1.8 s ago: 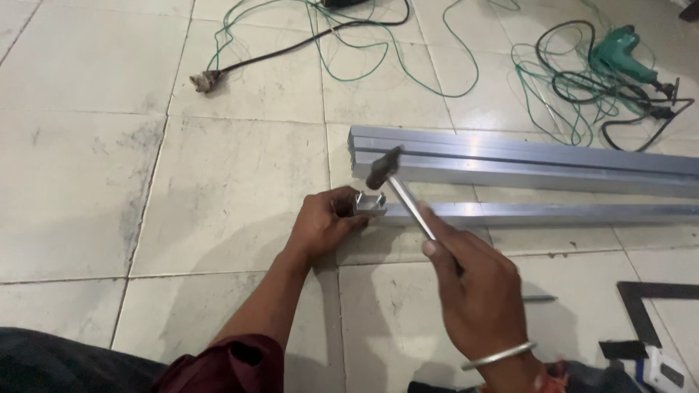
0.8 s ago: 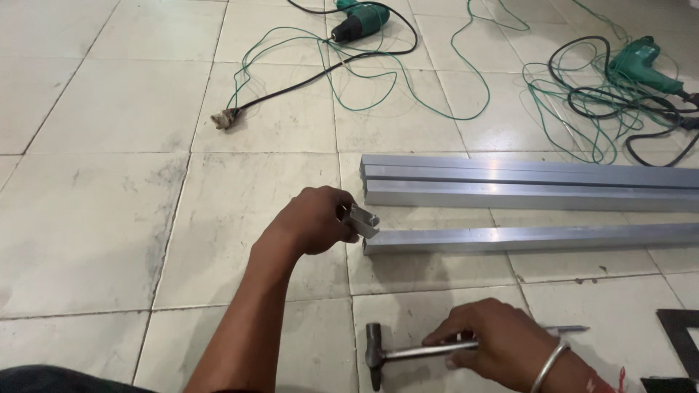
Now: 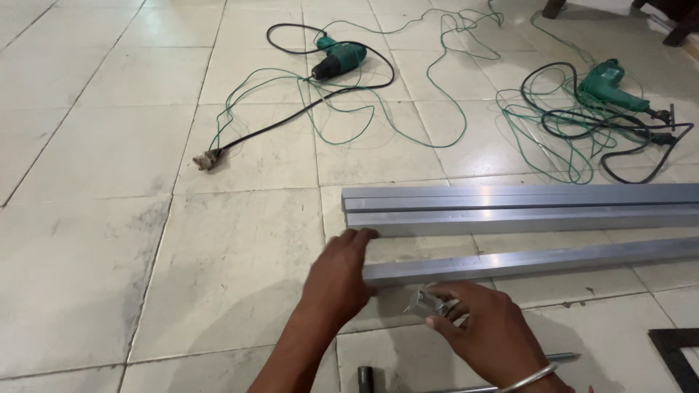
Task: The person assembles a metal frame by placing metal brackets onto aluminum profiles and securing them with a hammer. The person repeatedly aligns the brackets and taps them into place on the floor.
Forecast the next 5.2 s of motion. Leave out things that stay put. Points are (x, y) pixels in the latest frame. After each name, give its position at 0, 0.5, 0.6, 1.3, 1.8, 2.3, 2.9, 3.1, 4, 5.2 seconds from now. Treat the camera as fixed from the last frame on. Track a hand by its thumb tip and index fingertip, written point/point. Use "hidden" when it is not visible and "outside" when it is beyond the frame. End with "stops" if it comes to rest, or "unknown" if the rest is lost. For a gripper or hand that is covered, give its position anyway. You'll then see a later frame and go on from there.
small metal bracket with pins: (426, 305) (423, 308) (422, 308) (421, 315) (417, 319) (412, 322) (413, 324) (406, 328) (406, 327) (414, 325)
long aluminum profile: (531, 261) (547, 258) (547, 264) (534, 271) (537, 259) (553, 244) (543, 243) (553, 238) (474, 260) (385, 274)
long aluminum profile: (522, 219) (522, 219) (522, 219) (522, 219) (522, 219) (522, 219) (539, 217) (551, 219) (469, 245) (382, 258)
long aluminum profile: (521, 201) (521, 201) (521, 201) (521, 201) (521, 201) (521, 201) (521, 201) (548, 205) (467, 233) (380, 244)
long aluminum profile: (520, 190) (520, 190) (520, 190) (520, 190) (520, 190) (520, 190) (520, 190) (547, 194) (466, 221) (378, 232)
left hand: (377, 293)/(376, 241) (363, 274)/(352, 266) (365, 268)/(353, 265) (348, 276)/(367, 298) (371, 253)/(366, 270) (361, 252)/(354, 233) (436, 260)/(431, 178) (434, 253)/(425, 191) (278, 293)/(284, 225) (227, 291)/(237, 246)
right hand: (423, 318)/(429, 286) (420, 322)/(422, 291) (419, 323)/(421, 293) (417, 329)/(418, 298) (418, 333)/(417, 303) (410, 336)/(407, 309) (412, 341)/(403, 313) (409, 344)/(399, 317) (410, 341)/(404, 318) (417, 344)/(412, 311)

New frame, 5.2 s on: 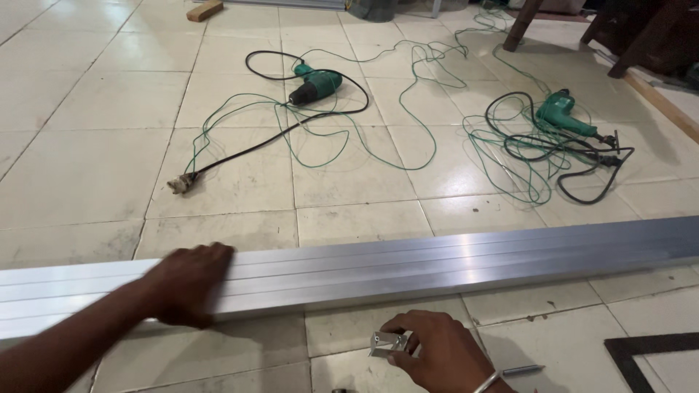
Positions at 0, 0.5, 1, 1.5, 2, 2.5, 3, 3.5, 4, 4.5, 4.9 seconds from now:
small metal bracket with pins: (389, 344) (377, 348) (384, 348) (387, 347) (398, 339) (464, 303) (411, 302) (396, 318) (436, 281) (440, 300) (433, 294)
long aluminum profile: (360, 294) (356, 304) (347, 303) (297, 306) (275, 322) (252, 323) (211, 336) (210, 335) (200, 341) (213, 338) (213, 344)
long aluminum profile: (358, 277) (353, 287) (341, 287) (293, 290) (269, 304) (248, 306) (207, 319) (207, 314) (210, 320) stops
long aluminum profile: (356, 264) (349, 273) (332, 273) (283, 276) (252, 288) (235, 290) (191, 302) (192, 298) (195, 303) stops
long aluminum profile: (354, 252) (344, 260) (324, 260) (275, 261) (241, 272) (225, 275) (178, 286) (180, 284) (183, 289) stops
left hand: (200, 317)/(211, 270) (73, 353)/(107, 259) (248, 329)/(267, 255) (69, 338)/(91, 293) (168, 355)/(202, 263) (114, 349)/(146, 275) outside/(81, 292) (178, 356)/(218, 270) (321, 354)/(325, 310) (341, 327)/(356, 301) (351, 321)/(360, 301)
right hand: (392, 363)/(387, 330) (379, 366)/(372, 336) (384, 364)/(379, 334) (382, 362)/(381, 331) (393, 356)/(395, 326) (462, 313)/(473, 296) (415, 316)/(413, 295) (403, 330)/(398, 310) (439, 279)/(441, 269) (426, 286)/(430, 283) (408, 288)/(428, 289)

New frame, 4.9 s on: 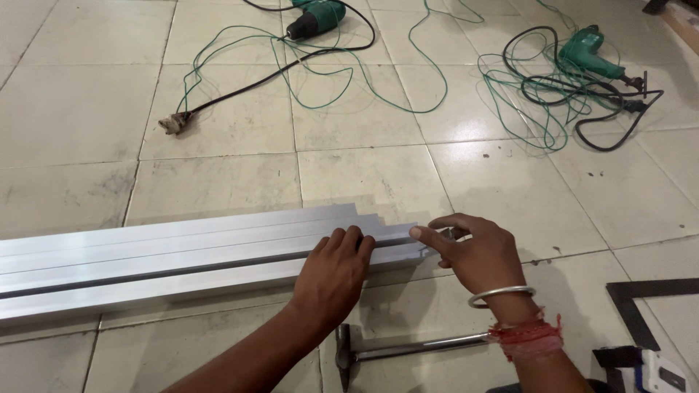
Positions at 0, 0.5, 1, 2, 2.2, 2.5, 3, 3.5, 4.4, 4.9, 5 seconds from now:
steel-handled hammer: (413, 348) (413, 348) (413, 348) (413, 348) (413, 348) (413, 348) (413, 348) (522, 218) (485, 220) (414, 234) (410, 236)
small metal bracket with pins: (438, 239) (413, 240) (430, 206) (415, 211) (402, 221) (405, 223) (399, 227) (391, 225) (347, 232) stops
long aluminum profile: (218, 285) (218, 278) (217, 250) (223, 268) (225, 265) (163, 278) stops
long aluminum profile: (213, 262) (213, 262) (211, 232) (217, 229) stops
long aluminum profile: (197, 245) (197, 245) (195, 218) (200, 214) stops
long aluminum profile: (183, 229) (183, 229) (184, 206) (190, 203) stops
left hand: (354, 265)/(363, 246) (348, 272)/(335, 206) (345, 235)/(360, 210) (358, 249)/(363, 223) (387, 247)/(383, 206) (392, 238)/(391, 218) (391, 243)/(385, 219) (384, 240)/(374, 220) (343, 247)/(332, 223) (339, 252)/(328, 230) (336, 252)/(329, 231)
right hand: (413, 232)/(432, 234) (398, 254)/(412, 226) (424, 216)/(438, 202) (412, 221)/(418, 205) (403, 228)/(407, 211) (423, 241)/(428, 206) (396, 364)/(386, 340) (497, 218)/(485, 201) (464, 221)/(454, 218) (397, 216)/(394, 215) (396, 218)/(387, 203)

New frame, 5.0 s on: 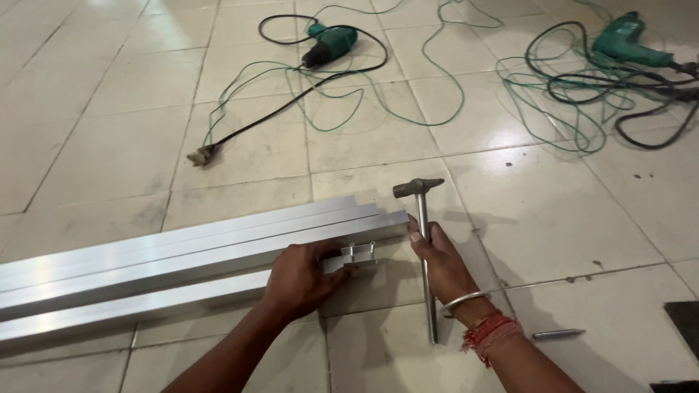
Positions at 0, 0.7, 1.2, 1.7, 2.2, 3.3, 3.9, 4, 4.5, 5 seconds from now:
steel-handled hammer: (426, 253) (457, 226) (438, 233) (438, 236) (433, 238) (424, 239) (439, 262) (441, 258) (417, 274) (402, 262)
small metal bracket with pins: (359, 253) (337, 259) (334, 262) (337, 263) (337, 262) (334, 262) (342, 259) (344, 258) (355, 255) (360, 252)
left hand: (352, 272)/(345, 250) (329, 282)/(321, 248) (327, 281)/(321, 258) (331, 279)/(324, 256) (332, 280)/(325, 258) (328, 280)/(321, 258) (335, 278)/(326, 257) (335, 278)/(326, 256) (345, 274)/(338, 254) (350, 273)/(344, 252)
right hand: (414, 235)/(406, 219) (444, 204)/(436, 210) (423, 213)/(414, 225) (422, 220)/(411, 229) (415, 223)/(404, 233) (407, 225)/(398, 237) (423, 264)/(424, 249) (429, 262)/(428, 242) (422, 285)/(417, 243) (407, 276)/(400, 225)

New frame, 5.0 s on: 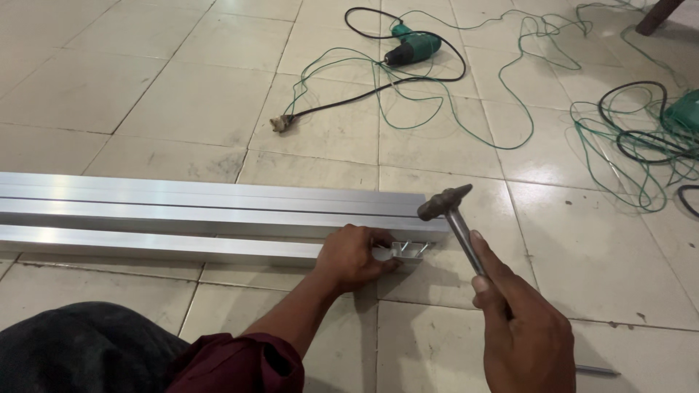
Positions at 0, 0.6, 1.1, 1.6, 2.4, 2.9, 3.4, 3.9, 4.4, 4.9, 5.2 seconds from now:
steel-handled hammer: (477, 266) (474, 282) (499, 267) (494, 262) (473, 265) (475, 260) (472, 258) (471, 253) (472, 255) (505, 249) (522, 241)
small metal bracket with pins: (408, 250) (406, 250) (406, 255) (401, 204) (427, 231) (422, 232) (421, 232) (418, 234) (418, 233) (411, 236) (398, 234)
long aluminum profile: (221, 219) (221, 219) (221, 219) (221, 219) (236, 240) stops
left hand: (396, 266)/(391, 246) (397, 266)/(391, 245) (397, 273)/(391, 254) (402, 221)/(389, 210) (419, 246)/(414, 229) (413, 246)/(410, 226) (410, 249)/(405, 228) (406, 249)/(400, 227) (406, 250)/(402, 228) (398, 250)/(391, 230) (391, 247)/(379, 229)
right hand: (469, 282)/(471, 233) (476, 288)/(477, 248) (498, 269)/(479, 272) (477, 249)/(475, 254) (456, 258)/(462, 255) (457, 255)/(464, 249) (453, 258)/(462, 250) (455, 256)/(462, 246) (456, 256)/(463, 247) (491, 244)/(492, 236) (513, 230)/(505, 214)

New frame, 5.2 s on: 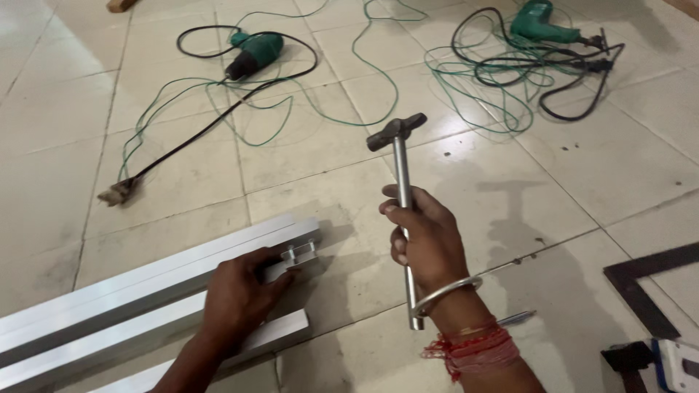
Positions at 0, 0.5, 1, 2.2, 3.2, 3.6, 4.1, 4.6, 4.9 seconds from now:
steel-handled hammer: (406, 216) (391, 210) (372, 241) (387, 249) (393, 235) (408, 236) (424, 231) (387, 240) (376, 241)
small metal bracket with pins: (299, 255) (294, 256) (307, 254) (325, 247) (328, 245) (326, 245) (328, 247) (300, 216) (314, 224)
long aluminum profile: (161, 285) (161, 285) (161, 285) (161, 285) (161, 285) (161, 285) (161, 285) (161, 285) (152, 301)
left hand: (294, 274)/(280, 257) (292, 273)/(276, 261) (300, 274)/(288, 255) (318, 268)/(306, 250) (321, 265)/(310, 249) (320, 265)/(310, 249) (322, 268)/(313, 249) (300, 230)/(288, 222) (310, 243)/(300, 227)
right hand: (391, 210)/(383, 195) (376, 210)/(372, 194) (354, 246)/(357, 245) (363, 248)/(368, 242) (393, 254)/(393, 209) (400, 247)/(403, 202) (418, 236)/(418, 210) (377, 221)/(368, 221) (367, 226)/(357, 225)

